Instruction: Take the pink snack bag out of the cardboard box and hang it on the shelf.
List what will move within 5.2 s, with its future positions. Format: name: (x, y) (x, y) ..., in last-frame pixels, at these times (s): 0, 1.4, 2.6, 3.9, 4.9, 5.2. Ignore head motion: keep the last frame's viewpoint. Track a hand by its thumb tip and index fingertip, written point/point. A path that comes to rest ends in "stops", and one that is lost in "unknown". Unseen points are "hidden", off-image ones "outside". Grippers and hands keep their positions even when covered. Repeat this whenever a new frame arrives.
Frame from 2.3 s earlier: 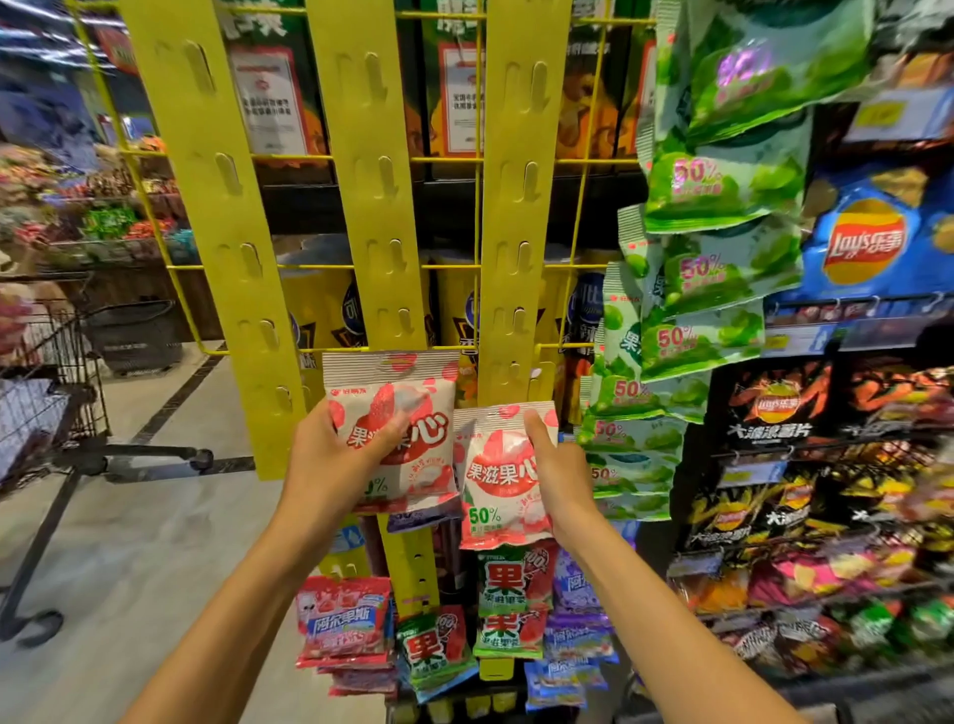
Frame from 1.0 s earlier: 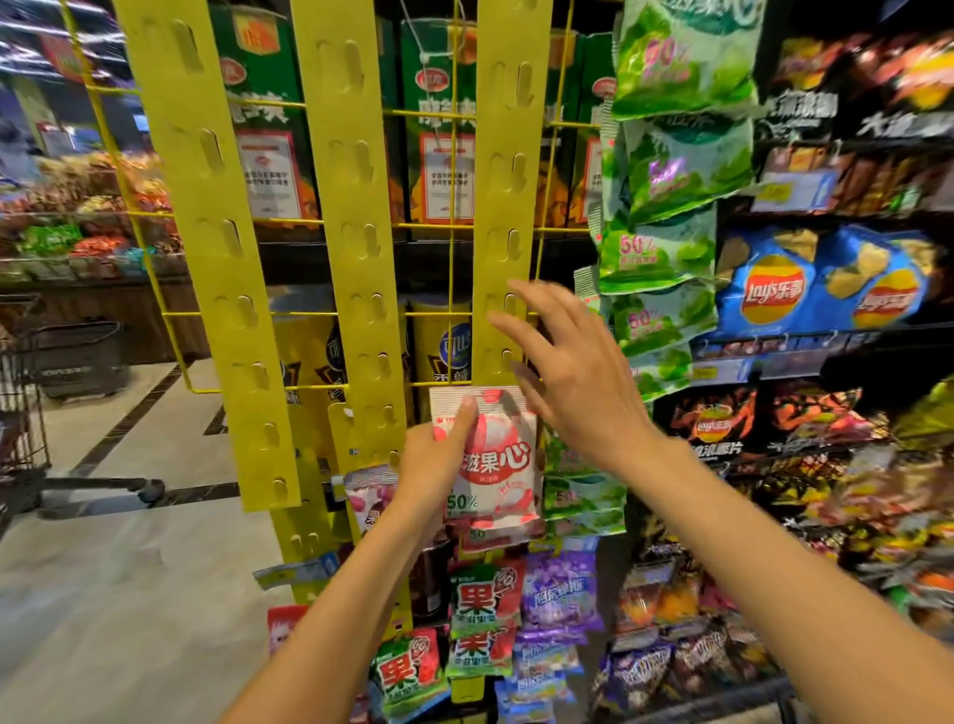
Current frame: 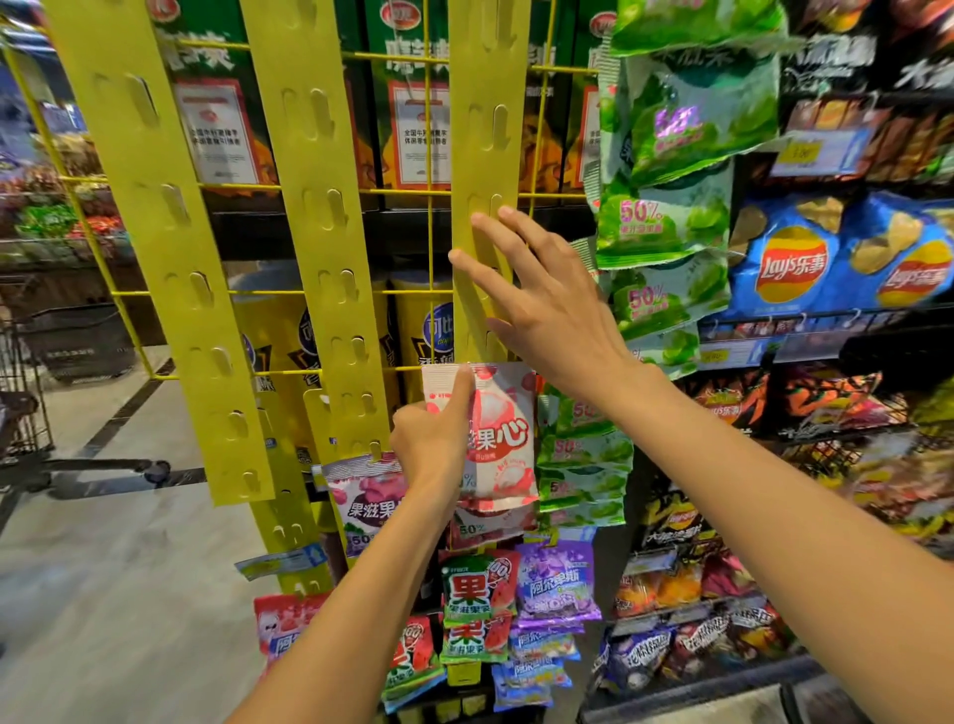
pink snack bag: (481, 434) (482, 501) stops
left hand: (463, 363)/(459, 419) (406, 579)/(405, 529) outside outside outside outside
right hand: (501, 315)/(466, 245) (538, 580)/(528, 527) outside outside outside outside

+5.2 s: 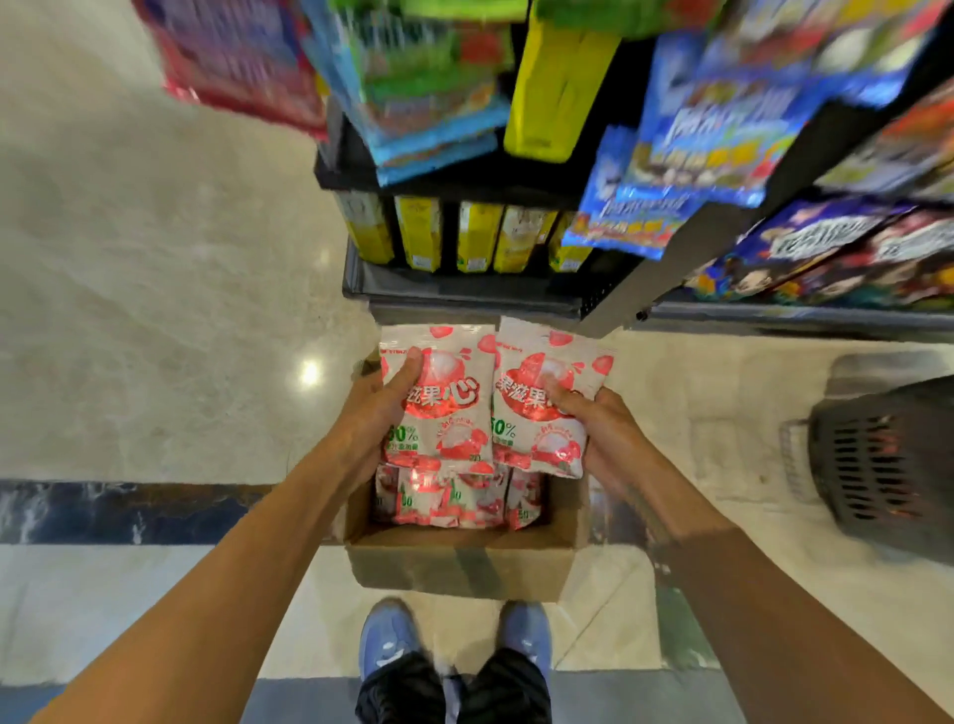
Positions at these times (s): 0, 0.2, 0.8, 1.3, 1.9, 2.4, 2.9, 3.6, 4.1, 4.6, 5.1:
pink snack bag: (546, 397) (649, 289) hidden hidden hidden hidden hidden hidden hidden hidden hidden
pink snack bag: (438, 397) (466, 274) hidden hidden hidden hidden hidden hidden hidden hidden hidden
left hand: (423, 352)/(434, 365) (435, 211)/(468, 254) unknown
right hand: (539, 383)/(534, 369) (662, 235)/(601, 255) unknown

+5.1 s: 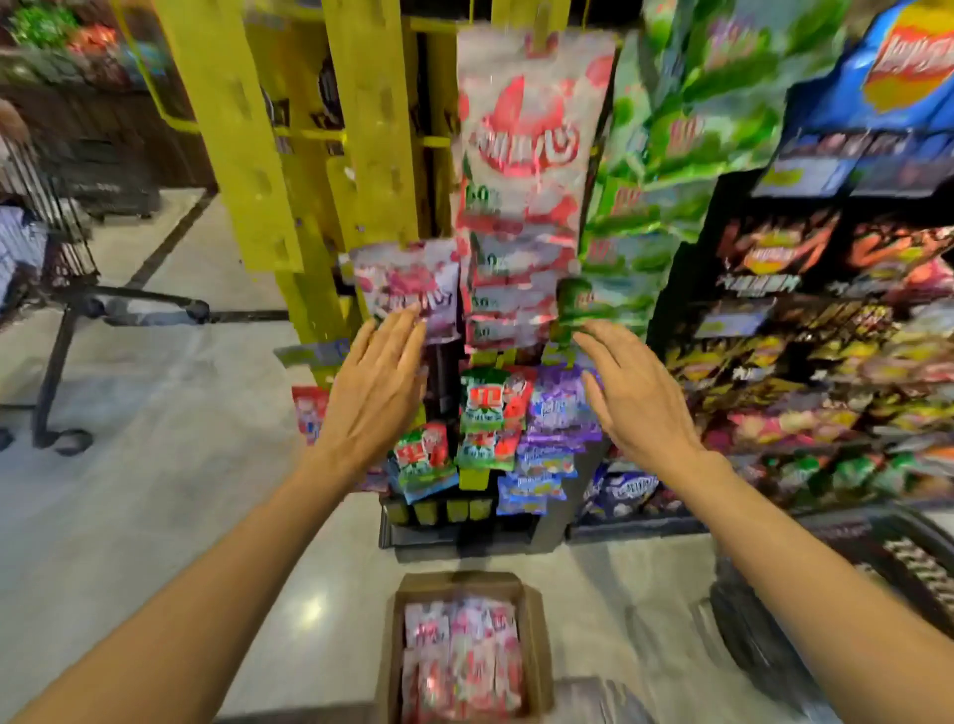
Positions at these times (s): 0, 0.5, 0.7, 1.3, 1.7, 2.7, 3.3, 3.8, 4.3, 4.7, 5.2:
pink snack bag: (474, 676) (474, 676) (474, 676) (469, 671) (468, 669) (475, 680) (484, 579) (507, 483) (559, 329) (590, 103) (534, 3)
pink snack bag: (434, 681) (434, 681) (434, 681) (437, 679) (435, 680) (435, 671) (436, 580) (434, 482) (432, 324) (400, 71) outside
left hand: (415, 371)/(413, 326) (411, 556)/(408, 535) (417, 600)/(415, 586) (422, 678)/(413, 674) (434, 683)/(420, 681) (437, 673)/(429, 666) (442, 577)/(442, 574) (440, 473)/(443, 470) (446, 309)/(450, 301) (423, 66)/(429, 71) outside
right hand: (587, 367)/(585, 336) (535, 550)/(534, 528) (522, 597)/(519, 587) (482, 669)/(491, 657) (474, 656)/(495, 642) (470, 687)/(475, 678) (480, 577)/(476, 573) (505, 479)/(493, 471) (554, 316)/(528, 321) (630, 7)/(549, 75) outside

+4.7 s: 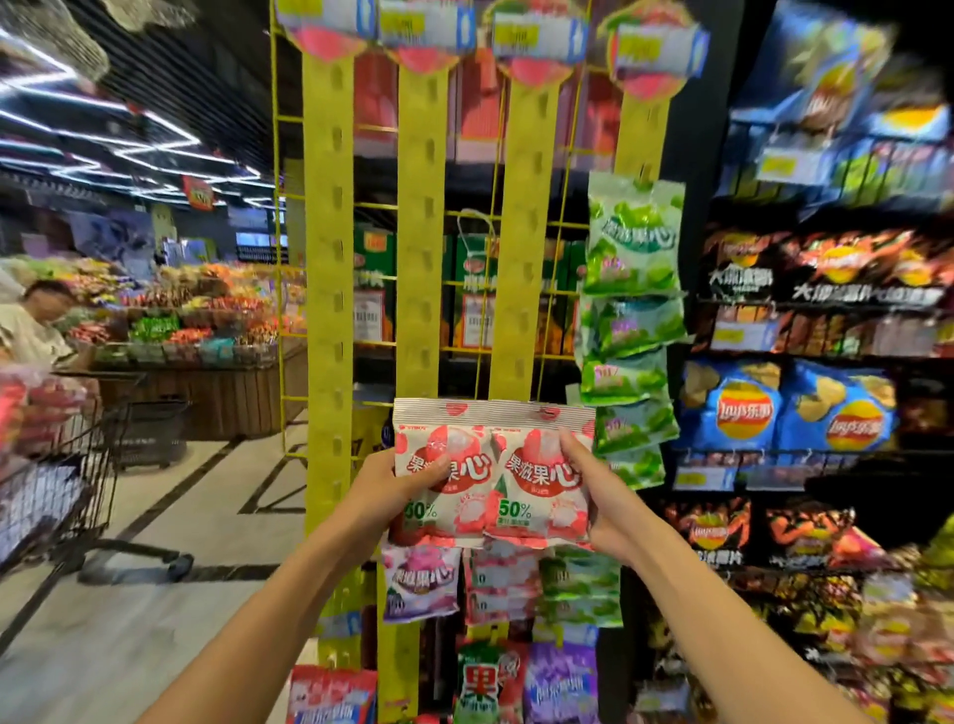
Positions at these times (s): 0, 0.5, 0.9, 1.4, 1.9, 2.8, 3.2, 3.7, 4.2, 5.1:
pink snack bag: (540, 475) (509, 404) (515, 430) (514, 454) stops
pink snack bag: (443, 470) (385, 374) (392, 378) (463, 351) (520, 345) (517, 369) stops
left hand: (452, 460)/(454, 457) (396, 375)/(396, 370) (406, 382)/(405, 379) (462, 320)/(473, 352) (514, 292)/(495, 337) (504, 414)/(500, 414) (432, 472)/(430, 434) outside outside outside
right hand: (554, 433)/(518, 453) (533, 349)/(529, 392) (535, 382)/(537, 424) (550, 406)/(568, 447) (540, 288)/(518, 247) (538, 316)/(522, 268) (565, 475)/(561, 435) outside outside outside

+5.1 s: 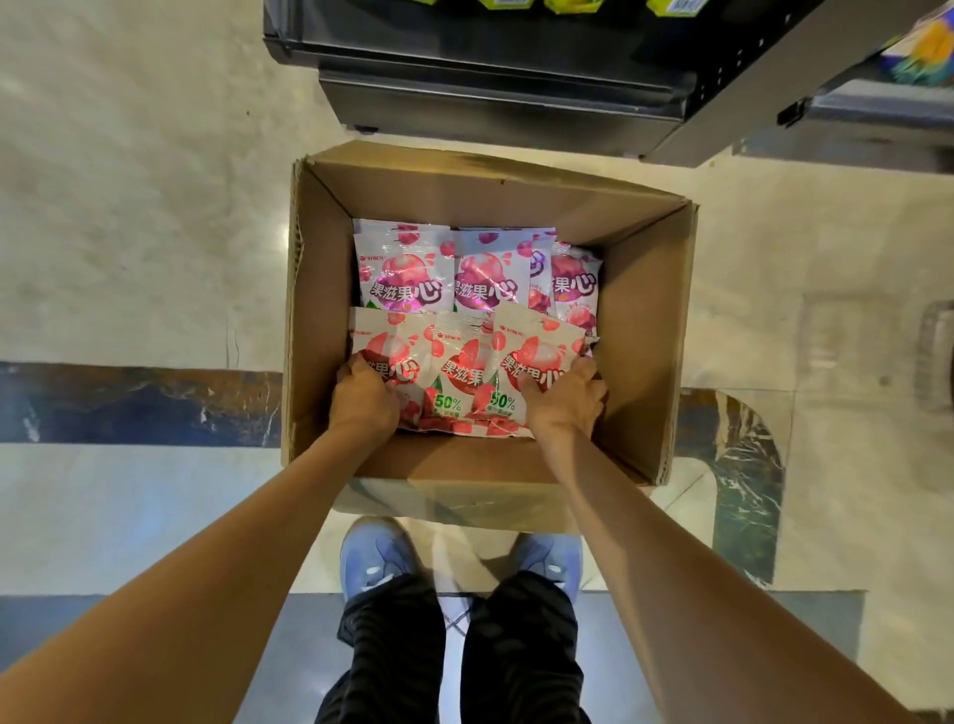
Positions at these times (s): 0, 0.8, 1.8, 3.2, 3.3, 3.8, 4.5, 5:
pink snack bag: (531, 363) (530, 373) (834, 75) hidden hidden hidden hidden hidden
left hand: (387, 378)/(356, 354) (388, 363)/(370, 360) outside unknown
right hand: (523, 372)/(578, 358) (525, 384)/(542, 377) outside/(736, 35) unknown

